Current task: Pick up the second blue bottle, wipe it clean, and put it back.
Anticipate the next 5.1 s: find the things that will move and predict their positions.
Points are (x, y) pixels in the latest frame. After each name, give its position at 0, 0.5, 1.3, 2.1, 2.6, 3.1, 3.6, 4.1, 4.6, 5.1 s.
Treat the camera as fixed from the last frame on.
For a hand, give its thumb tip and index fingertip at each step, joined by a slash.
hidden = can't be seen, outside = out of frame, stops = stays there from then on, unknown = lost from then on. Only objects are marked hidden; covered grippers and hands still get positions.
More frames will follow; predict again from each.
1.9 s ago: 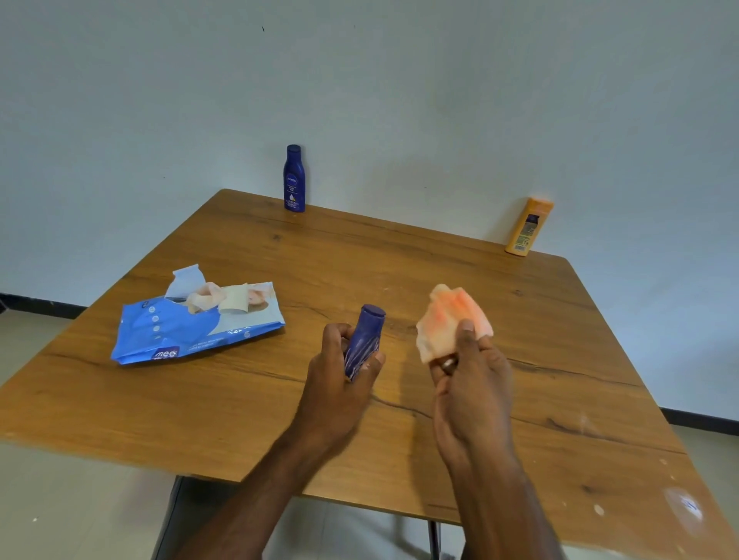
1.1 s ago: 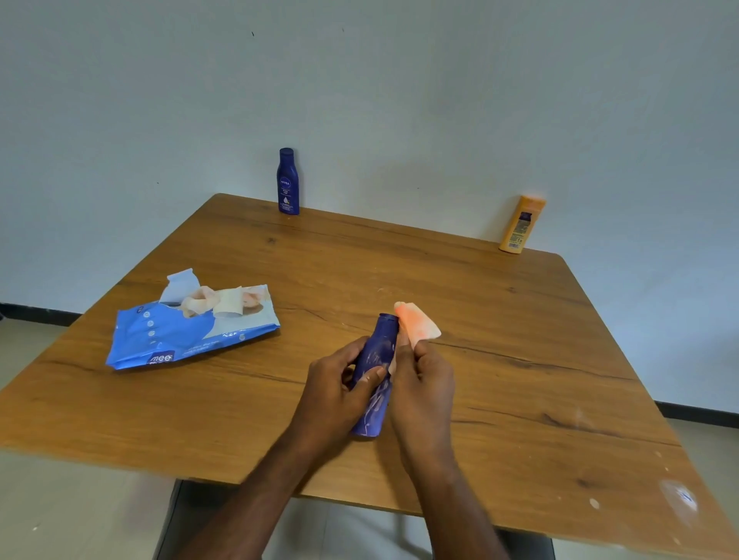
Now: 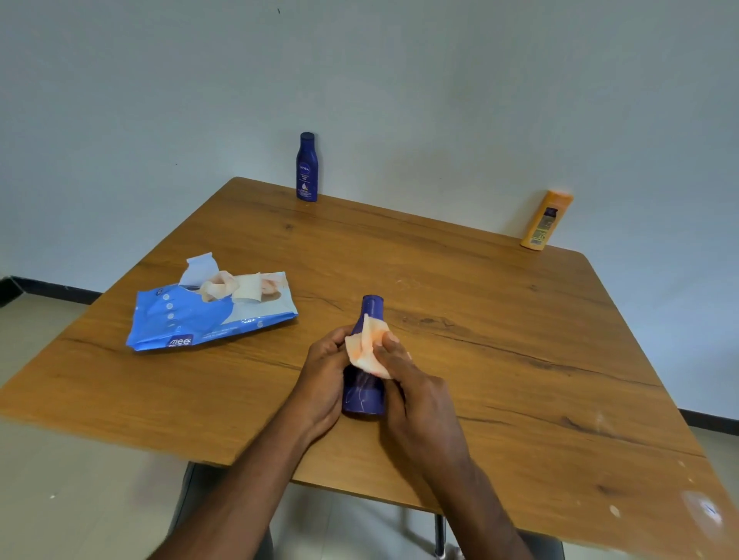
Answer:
plain dark blue bottle: (367, 360) (365, 355) (365, 362) (366, 363) (370, 380) (366, 377) (369, 382) (368, 388) (356, 375) (360, 389)
orange-stained wet wipe: (369, 346) (408, 415) (366, 351) (425, 393) (389, 324) (354, 378) (366, 442) (427, 359) (349, 426) (423, 433)
left hand: (367, 346)/(378, 328) (363, 340)/(369, 333) (364, 339)/(379, 332) (347, 330)/(365, 332) (358, 326)/(370, 320) stops
right hand: (388, 379)/(377, 335) (422, 406)/(402, 389) (380, 388)/(368, 340) (445, 388)/(421, 377) (404, 349)/(395, 313) (363, 418)/(347, 374) (378, 480)/(353, 441) (427, 361)/(417, 341) (366, 460)/(338, 418) (447, 415)/(423, 403)

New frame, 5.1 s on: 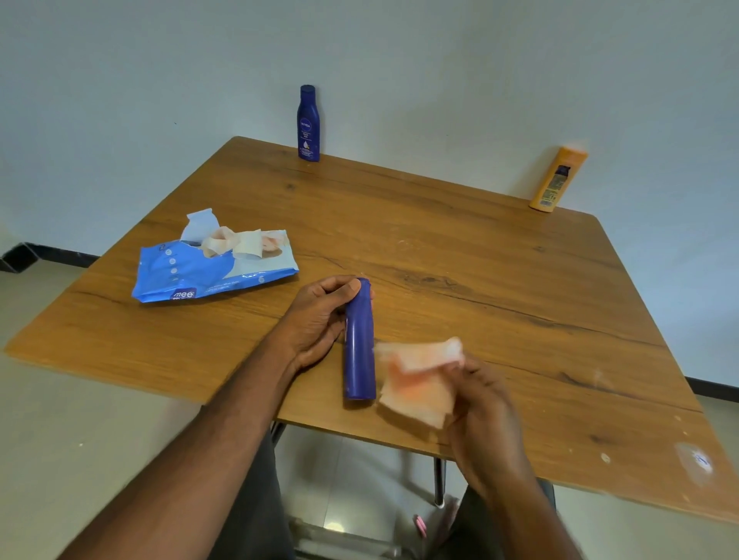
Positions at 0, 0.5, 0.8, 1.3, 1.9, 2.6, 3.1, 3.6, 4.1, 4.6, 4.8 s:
plain dark blue bottle: (359, 342) (370, 350) (380, 351) (383, 350) (379, 350) (384, 360) (381, 359) (379, 367) (383, 353) (390, 355) (382, 357)
orange-stained wet wipe: (418, 378) (420, 363) (438, 361) (450, 342) (427, 297) (374, 329) (426, 403) (383, 332) (394, 369) (436, 339) (377, 309)
left hand: (359, 285)/(367, 282) (367, 289)/(376, 292) (370, 299)/(376, 293) (372, 296)/(376, 289) (367, 291)/(381, 292) (370, 300)/(379, 295) (374, 297)/(379, 298) (382, 298)/(384, 301) (372, 291)/(385, 301) stops
right hand: (441, 361)/(418, 350) (433, 358)/(422, 344) (441, 357)/(465, 340) (452, 366)/(453, 321) (439, 297)/(428, 286) (392, 360)/(375, 324) (433, 390)/(409, 382) (393, 364)/(386, 322) (376, 414)/(393, 362) (443, 325)/(424, 325) (391, 327)/(383, 297)

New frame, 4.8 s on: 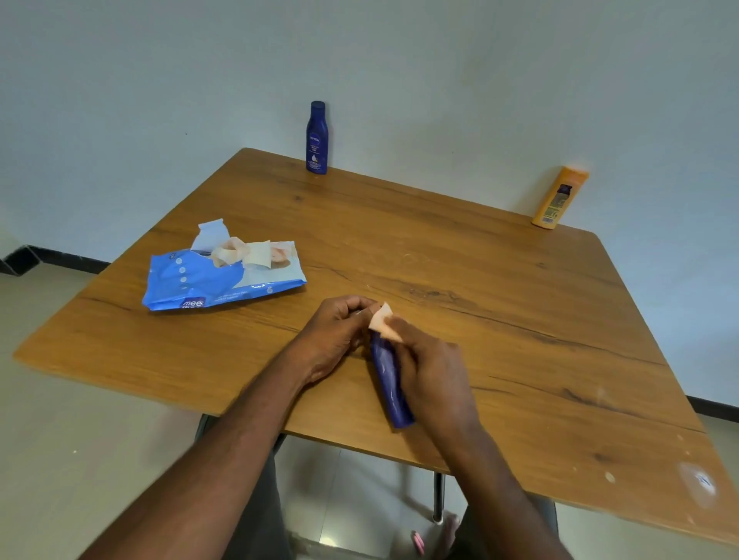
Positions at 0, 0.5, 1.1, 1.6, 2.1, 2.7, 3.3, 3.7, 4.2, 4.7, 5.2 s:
plain dark blue bottle: (388, 371) (381, 365) (389, 373) (389, 365) (390, 357) (400, 372) (395, 346) (389, 361) (391, 354) (392, 347) (413, 304)
orange-stained wet wipe: (385, 322) (386, 383) (398, 321) (379, 326) (390, 381) (470, 353) (397, 356) (394, 307) (371, 307) (430, 353) (452, 324)
left hand: (381, 304)/(389, 312) (377, 305)/(384, 311) (386, 309)/(393, 310) (394, 304)/(386, 317) (394, 309)/(391, 322) (387, 309)/(393, 313) (385, 317)/(387, 305) (383, 321)/(387, 299) (371, 327)/(383, 303) (371, 307)/(378, 288) (390, 330)/(394, 293)
right hand: (398, 340)/(390, 311) (396, 420)/(383, 378) (403, 330)/(399, 306) (373, 350)/(374, 319) (379, 410)/(365, 387) (489, 341)/(462, 335) (388, 380)/(380, 348) (397, 306)/(381, 303) (366, 315)/(355, 309) (445, 330)/(420, 332) (482, 308)/(451, 293)

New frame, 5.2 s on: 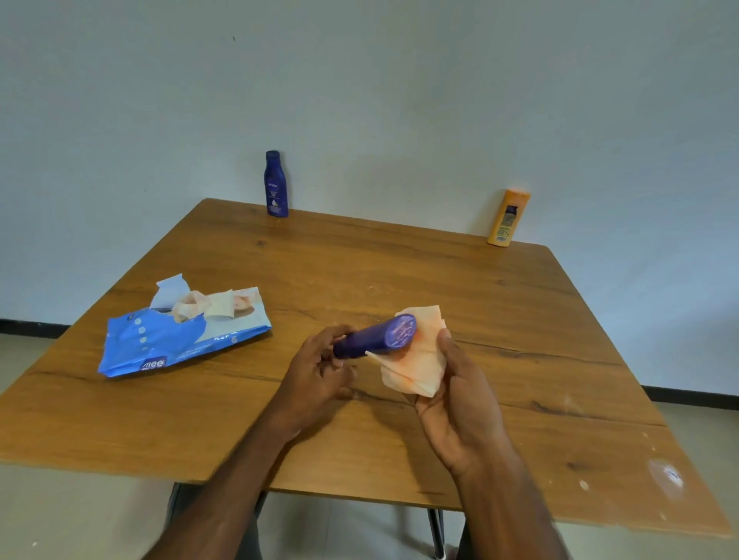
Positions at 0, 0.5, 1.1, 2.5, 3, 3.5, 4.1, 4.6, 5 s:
plain dark blue bottle: (376, 337) (357, 342) (363, 340) (365, 338) (334, 335) (341, 331) (356, 362) (362, 375) (365, 352)
orange-stained wet wipe: (413, 353) (408, 352) (429, 342) (391, 292) (413, 318) (414, 340) (426, 324) (420, 338) (418, 341)
left hand: (357, 365)/(357, 328) (366, 373)/(366, 338) (370, 356)/(369, 331) (372, 348)/(372, 337) (342, 337)/(336, 320) (342, 337)/(335, 319) (324, 345)/(354, 353) (381, 380)/(382, 367) (384, 369)/(368, 352)
right hand: (438, 334)/(409, 323) (426, 339)/(405, 328) (432, 339)/(425, 332) (397, 308)/(380, 291) (426, 316)/(403, 310) (385, 346)/(399, 327) (409, 343)/(410, 316) (402, 343)/(399, 326) (412, 343)/(403, 331)

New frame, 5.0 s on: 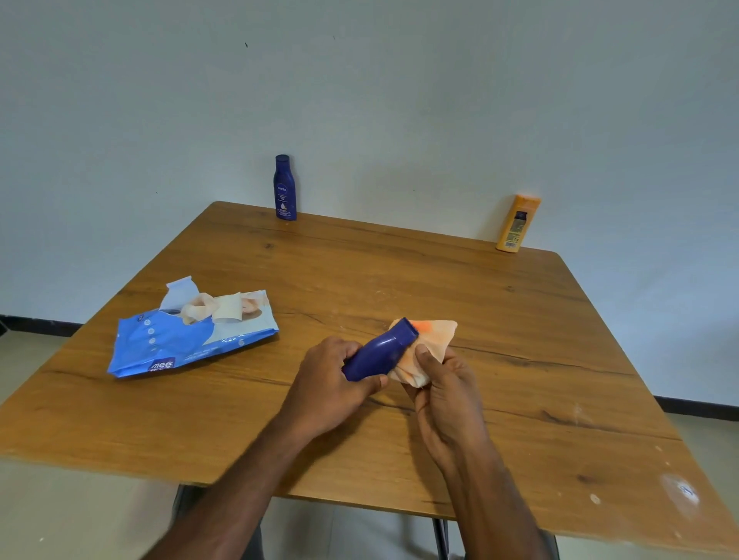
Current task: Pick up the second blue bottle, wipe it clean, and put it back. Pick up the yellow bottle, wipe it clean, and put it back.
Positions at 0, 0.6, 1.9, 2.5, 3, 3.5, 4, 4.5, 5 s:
plain dark blue bottle: (372, 358) (361, 354) (346, 259) (363, 203) stops
orange-stained wet wipe: (425, 349) (418, 341) (400, 267) (404, 222) (398, 223) (401, 221) (437, 225) (542, 249) (544, 253)
left hand: (391, 376)/(375, 358) (377, 370)/(363, 351) (365, 269)/(346, 249) (365, 208)/(356, 193) (361, 211)/(356, 191) (356, 215)/(349, 193) (410, 211)/(405, 208) (510, 228)/(498, 210) (519, 226)/(512, 221)
right hand: (419, 350)/(410, 338) (425, 348)/(415, 330) (402, 268)/(395, 260) (413, 213)/(416, 208) (405, 215)/(411, 210) (408, 213)/(416, 208) (446, 221)/(450, 213) (553, 246)/(550, 241) (554, 243)/(554, 245)

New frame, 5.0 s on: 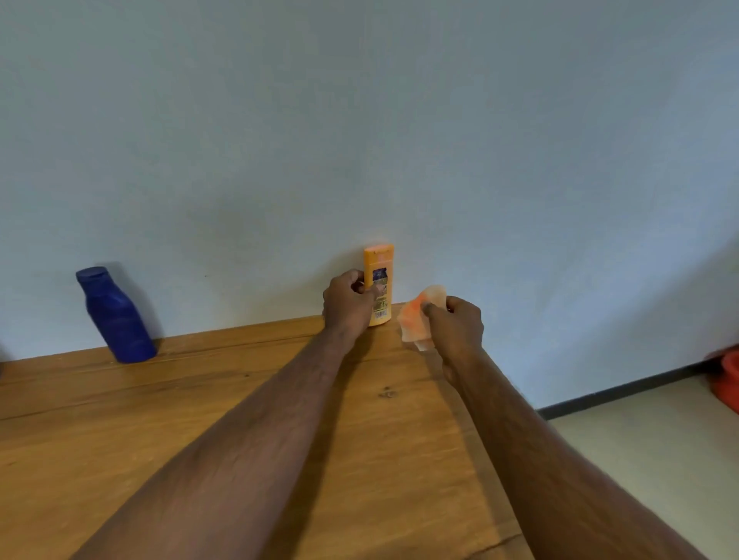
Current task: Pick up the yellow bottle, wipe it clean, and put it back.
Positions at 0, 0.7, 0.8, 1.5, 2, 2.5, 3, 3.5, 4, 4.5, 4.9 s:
orange-stained wet wipe: (420, 318) outside outside outside hidden hidden outside outside outside outside outside
yellow lotion bottle: (379, 284) outside outside outside outside outside outside outside outside outside outside
left hand: (380, 284)/(369, 278) outside outside outside outside outside outside outside outside outside outside
right hand: (428, 301)/(430, 300) outside/(291, 542) outside unknown

